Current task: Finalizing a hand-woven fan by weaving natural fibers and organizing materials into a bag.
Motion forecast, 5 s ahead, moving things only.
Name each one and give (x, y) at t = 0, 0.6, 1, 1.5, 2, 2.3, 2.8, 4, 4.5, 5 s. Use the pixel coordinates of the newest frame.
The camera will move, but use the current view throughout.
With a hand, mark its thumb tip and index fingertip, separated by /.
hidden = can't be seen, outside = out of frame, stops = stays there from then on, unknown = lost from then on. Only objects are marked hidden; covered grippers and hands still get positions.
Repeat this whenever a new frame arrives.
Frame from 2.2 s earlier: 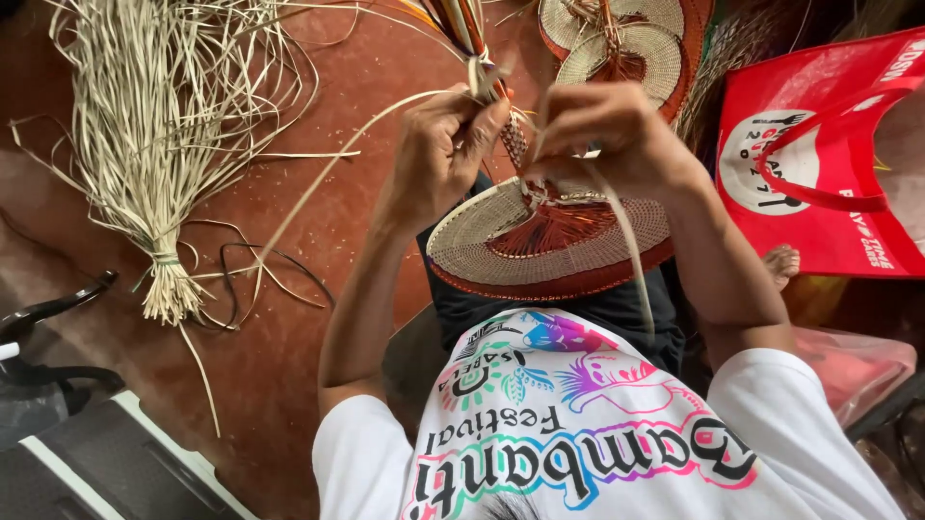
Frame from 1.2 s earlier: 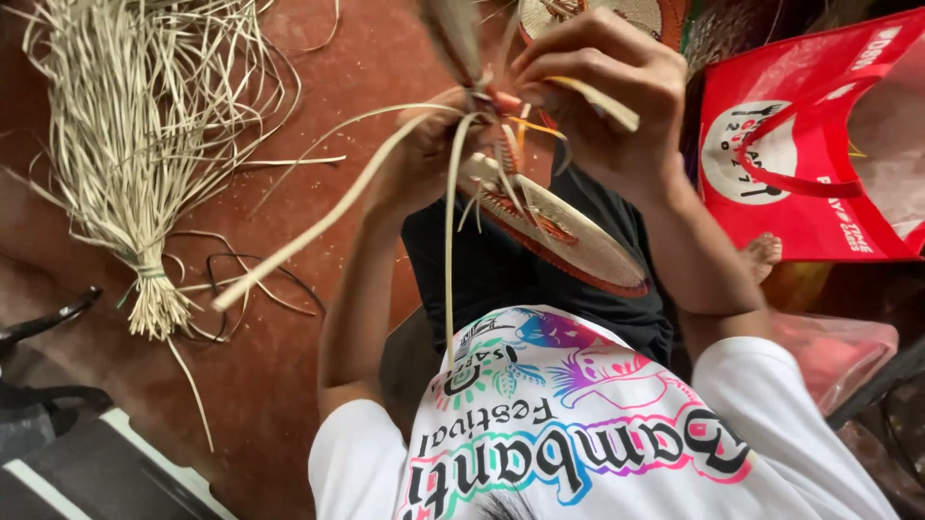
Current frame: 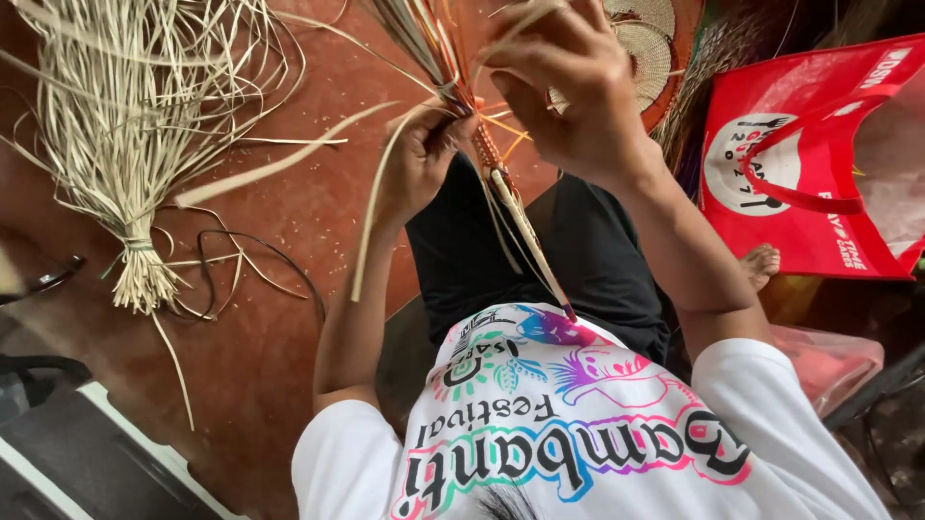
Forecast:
cream and orange woven fan: (516, 217) (514, 230) (513, 224) (519, 241) (527, 224) (524, 221) (525, 218) (535, 223) (540, 223) (534, 227)
left hand: (474, 125)/(482, 110) (459, 109)/(449, 140) (492, 126)/(471, 143) (484, 144)/(434, 157) (498, 99)/(497, 122) (492, 92)/(506, 100) (505, 95)/(508, 100) (528, 100)/(510, 114) (535, 101)/(501, 132) (528, 100)/(496, 112)
right hand: (499, 60)/(482, 62) (456, 190)/(458, 194) (492, 119)/(480, 127) (499, 178)/(541, 181) (522, 52)/(514, 33) (528, 86)/(524, 87) (518, 111)/(520, 105) (533, 127)/(553, 119) (549, 78)/(547, 51) (536, 129)/(547, 124)

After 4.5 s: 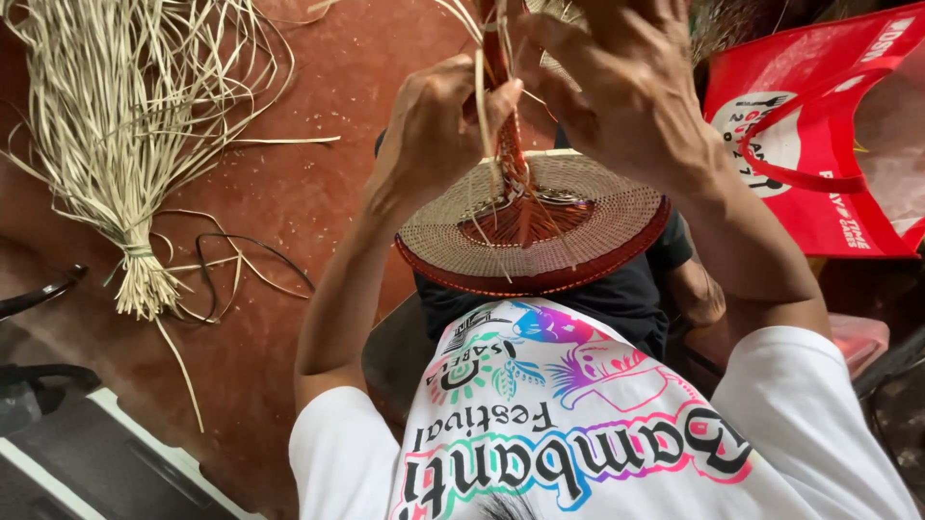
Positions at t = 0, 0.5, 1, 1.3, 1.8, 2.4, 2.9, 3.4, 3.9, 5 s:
cream and orange woven fan: (525, 217) (520, 221) (541, 210) (520, 214) (507, 216) (503, 228) (489, 203) (522, 217) (519, 208) (525, 213)
left hand: (513, 92)/(481, 125) (507, 91)/(475, 104) (512, 103)/(515, 99) (445, 106)/(451, 91) (409, 120)/(420, 132) (447, 129)/(421, 137) (448, 104)/(459, 91) (487, 86)/(495, 86) (481, 70)/(468, 101) (499, 92)/(499, 92)
right hand: (522, 68)/(519, 39) (517, 120)/(528, 114) (712, 43)/outside (461, 131)/(464, 119) (423, 80)/(423, 92) (446, 112)/(454, 121) (454, 129)/(471, 103) (500, 119)/(522, 116) (518, 20)/(507, 12) (496, 93)/(501, 78)

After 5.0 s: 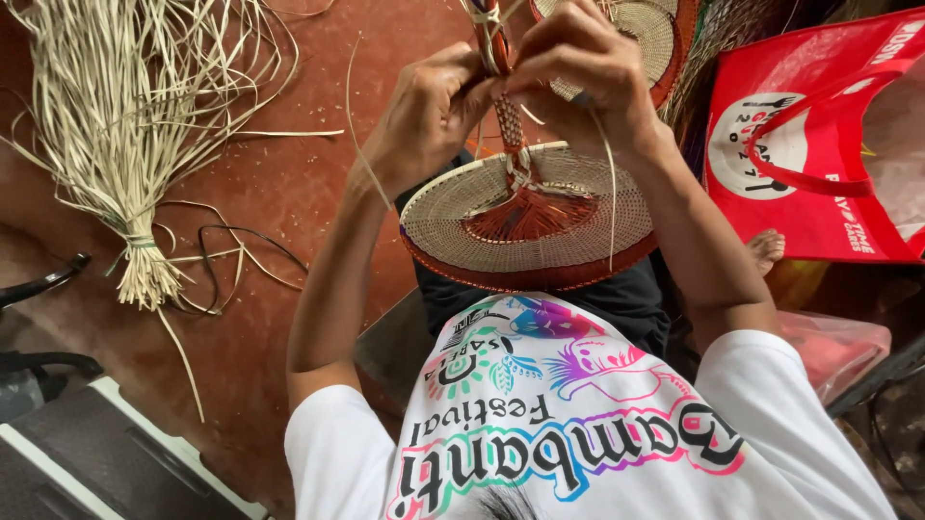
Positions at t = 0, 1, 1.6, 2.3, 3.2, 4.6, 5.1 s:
cream and orange woven fan: (529, 211) (525, 206) (546, 211) (498, 211) (507, 205) stops
left hand: (506, 87)/(506, 87) (507, 69)/(484, 87) (526, 91)/(538, 84) (449, 47)/(436, 72) (501, 85)/(522, 76) (517, 79)/(522, 77) (519, 88)/(485, 100)
right hand: (503, 89)/(508, 73) (515, 103)/(518, 88) (596, 67)/(597, 28) (440, 63)/(490, 91) (503, 45)/(530, 55) (542, 33)/(548, 48) (523, 100)/(538, 101)

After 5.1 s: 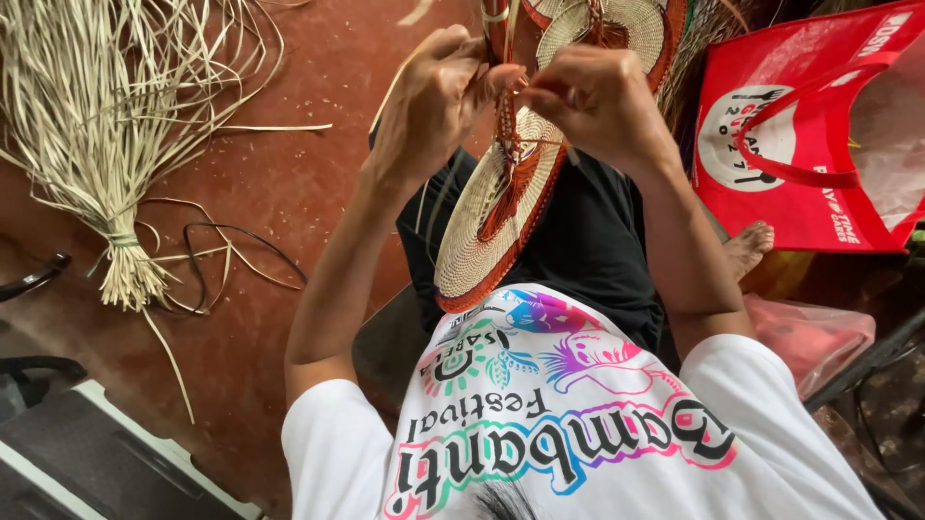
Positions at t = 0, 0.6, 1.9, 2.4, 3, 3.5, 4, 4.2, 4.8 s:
cream and orange woven fan: (506, 195) (522, 210) (511, 204) (510, 203) (512, 206) (516, 207) (510, 209) (503, 201) (534, 200)
left hand: (520, 79)/(483, 92) (514, 82)/(517, 96) (503, 58)/(481, 107) (509, 71)/(471, 106) (512, 75)/(486, 108) (509, 92)/(486, 117) (512, 76)/(484, 109) (509, 65)/(477, 109) (510, 85)/(503, 95)
right hand: (522, 92)/(537, 92) (538, 70)/(533, 57) (560, 51)/(539, 78) (569, 79)/(538, 63) (525, 113)/(517, 98) (519, 89)/(518, 82) (542, 83)/(529, 81) (541, 126)/(523, 118) (500, 112)/(519, 86)

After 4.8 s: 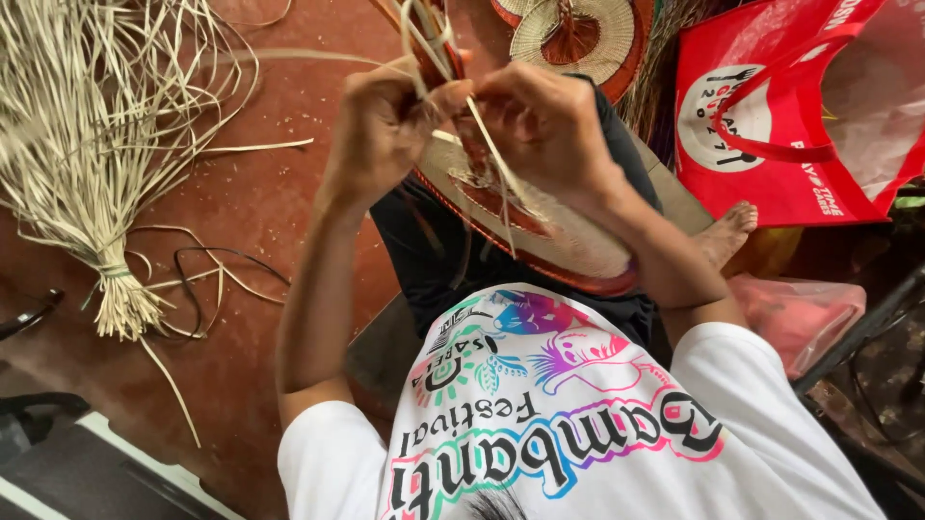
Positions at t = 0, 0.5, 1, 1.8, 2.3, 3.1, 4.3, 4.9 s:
cream and orange woven fan: (503, 205) (475, 215) (475, 220) (466, 227) (454, 224) (454, 223) (487, 212) (486, 209)
left hand: (466, 95)/(462, 104) (429, 113)/(426, 115) (397, 116)/(395, 130) (410, 130)/(397, 102) (424, 101)/(421, 105) (433, 73)/(420, 105) (473, 77)/(476, 95) (461, 66)/(473, 85)
right hand: (462, 121)/(477, 95) (465, 105)/(463, 116) (436, 142)/(440, 136) (416, 135)/(429, 136) (413, 128)/(437, 109) (433, 197)/(443, 200) (484, 37)/(512, 65) (452, 134)/(462, 154)

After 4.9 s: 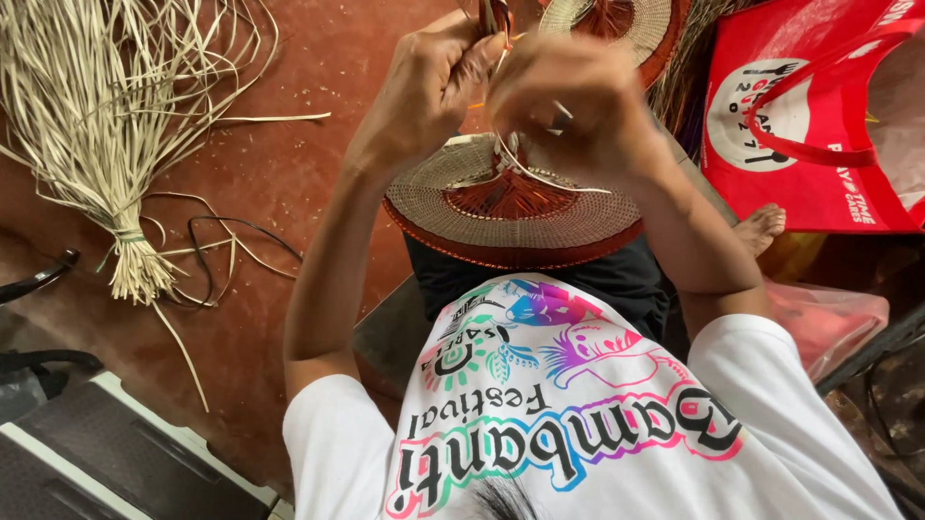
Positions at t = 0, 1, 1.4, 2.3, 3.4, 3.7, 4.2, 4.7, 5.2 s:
cream and orange woven fan: (513, 195) (531, 192) (536, 190) (499, 179) (499, 189) stops
left hand: (500, 41)/(509, 63) (542, 44)/(514, 71) (511, 33)/(513, 41) (467, 57)/(475, 47) (491, 60)/(501, 65) (495, 56)/(493, 73) (499, 57)/(496, 74) (504, 83)/(505, 65) (512, 63)/(489, 83)
right hand: (488, 115)/(495, 136) (659, 7)/(643, 28) (489, 142)/(495, 132) (458, 91)/(469, 62) unknown

